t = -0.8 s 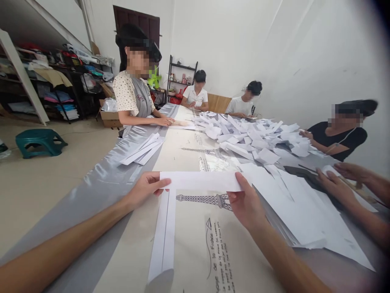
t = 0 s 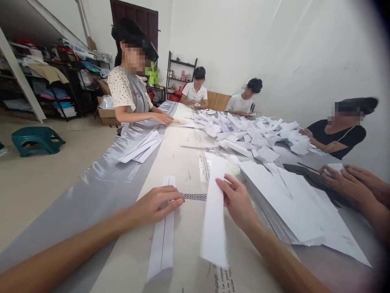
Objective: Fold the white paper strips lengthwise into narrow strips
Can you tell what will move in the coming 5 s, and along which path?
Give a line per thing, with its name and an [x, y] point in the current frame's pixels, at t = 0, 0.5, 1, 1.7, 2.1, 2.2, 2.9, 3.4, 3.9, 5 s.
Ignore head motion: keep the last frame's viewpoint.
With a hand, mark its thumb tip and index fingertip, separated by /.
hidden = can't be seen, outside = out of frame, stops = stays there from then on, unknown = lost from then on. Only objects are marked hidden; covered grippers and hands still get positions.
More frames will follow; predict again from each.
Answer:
wide white paper strip: [215, 208] [210, 228] [207, 224] [206, 218] [199, 211] [196, 207] [194, 203] [190, 196] [190, 196] [200, 206]
left hand: [181, 202]/[183, 209] [180, 208]/[191, 202] [181, 205]/[190, 203] [179, 201]/[186, 198] [178, 199]/[185, 192] [178, 198]/[185, 192] [179, 198]/[183, 185] [177, 196]/[181, 186] stops
right hand: [217, 179]/[214, 176] [199, 205]/[191, 187] [202, 207]/[196, 196] [196, 210]/[186, 197] [199, 212]/[186, 197] [201, 213]/[185, 197] [192, 205]/[180, 197] [193, 212]/[179, 198] [192, 212]/[181, 200] [202, 215]/[205, 226]

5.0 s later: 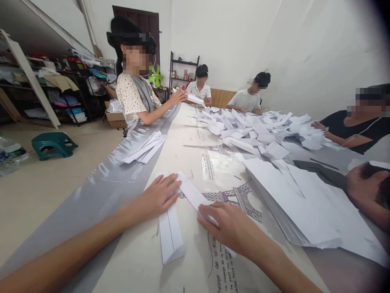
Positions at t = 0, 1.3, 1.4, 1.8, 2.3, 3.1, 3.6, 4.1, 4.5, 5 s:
wide white paper strip: [201, 205] [192, 200] [192, 199] [191, 198] stops
left hand: [177, 194]/[183, 184] [182, 204]/[194, 197] [182, 202]/[194, 195] [182, 202]/[194, 194] [182, 204]/[194, 196] [182, 201]/[194, 193] [181, 204]/[196, 198] [180, 200]/[194, 195] [180, 199]/[192, 195] [182, 204]/[196, 197]
right hand: [203, 214]/[207, 225] [199, 213]/[189, 199] [199, 213]/[189, 200] [199, 212]/[189, 203] [199, 211]/[189, 201] [198, 213]/[189, 201] [199, 213]/[188, 201] [199, 213]/[189, 203] [199, 212]/[189, 205] [200, 212]/[190, 207]

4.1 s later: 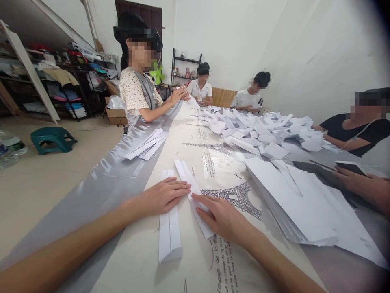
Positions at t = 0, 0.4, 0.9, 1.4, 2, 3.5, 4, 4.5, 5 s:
wide white paper strip: [193, 194] [192, 192] [192, 192] [190, 189] [190, 188] stops

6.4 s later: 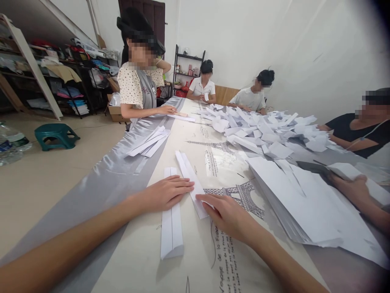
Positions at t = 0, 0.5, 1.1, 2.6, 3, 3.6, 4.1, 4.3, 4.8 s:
wide white paper strip: [192, 182] [192, 182] [190, 179] [191, 181] [188, 182] [188, 183] [196, 173] [197, 186] [192, 185]
narrow folded white paper strip: [172, 212] [172, 212] [172, 212] [172, 212] [172, 212] [171, 204] [169, 201] [169, 195] [169, 195]
left hand: [184, 195]/[199, 189] [185, 200]/[202, 195] [184, 197]/[200, 191] [185, 196]/[198, 192] [183, 191]/[194, 182] [180, 187]/[185, 191] [181, 181]/[190, 169] [186, 193]/[194, 181] [186, 194]/[190, 185]
right hand: [207, 203]/[195, 201] [207, 203]/[194, 200] [206, 202]/[196, 205] [201, 202]/[202, 199] [205, 206]/[204, 203] [212, 206]/[206, 205] [221, 186]/[216, 179] [219, 191]/[212, 185] [206, 202]/[200, 195]

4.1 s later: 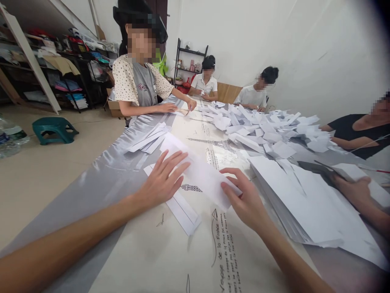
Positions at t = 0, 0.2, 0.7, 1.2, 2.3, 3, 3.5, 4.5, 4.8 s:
wide white paper strip: [198, 171] [198, 184] [194, 182] [195, 185] [203, 179] [202, 178] [199, 178] [198, 181] [200, 181]
narrow folded white paper strip: [171, 199] [171, 193] [171, 193] [171, 193] [171, 193] [171, 193] [171, 193] [171, 193] [160, 202]
left hand: [182, 178]/[193, 167] [187, 191]/[195, 178] [187, 191]/[191, 183] [188, 191]/[191, 184] [184, 183]/[185, 178] [181, 182]/[181, 179] unknown
right hand: [223, 185]/[218, 177] [221, 189]/[214, 183] [207, 200]/[201, 193] [209, 198]/[203, 194] [222, 183]/[227, 194] [226, 183]/[228, 193] [227, 183]/[227, 191] [215, 191]/[200, 182] [212, 193]/[197, 182]

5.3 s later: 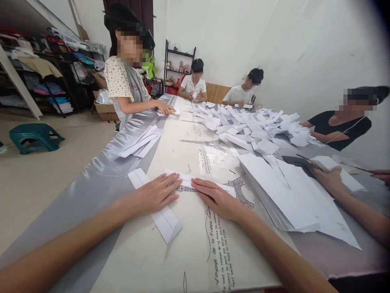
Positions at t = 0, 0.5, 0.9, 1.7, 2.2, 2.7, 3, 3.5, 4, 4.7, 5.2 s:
wide white paper strip: [195, 182] [194, 183] [196, 183] [198, 184] [198, 184] [196, 182] [193, 181] [193, 181] [195, 200] [191, 216] [191, 216]
narrow folded white paper strip: [154, 204] [154, 204] [154, 204] [154, 204] [154, 204] [154, 204] [154, 204] [154, 204] [169, 204] stops
left hand: [179, 198]/[185, 184] [182, 203]/[186, 187] [183, 203]/[185, 186] [183, 204]/[183, 183] [183, 202]/[185, 181] [179, 199]/[188, 182] [179, 197]/[186, 181] [177, 198]/[173, 175] [177, 188]/[171, 181] [180, 190]/[182, 178] [182, 193]/[182, 178]
right hand: [202, 195]/[191, 184] [204, 193]/[190, 185] [203, 193]/[190, 186] [199, 200]/[189, 185] [195, 203]/[187, 187] [207, 190]/[196, 189] [209, 194]/[194, 193] [208, 194]/[195, 194] [199, 200]/[189, 200] [189, 212]/[177, 198] [189, 208]/[180, 193]

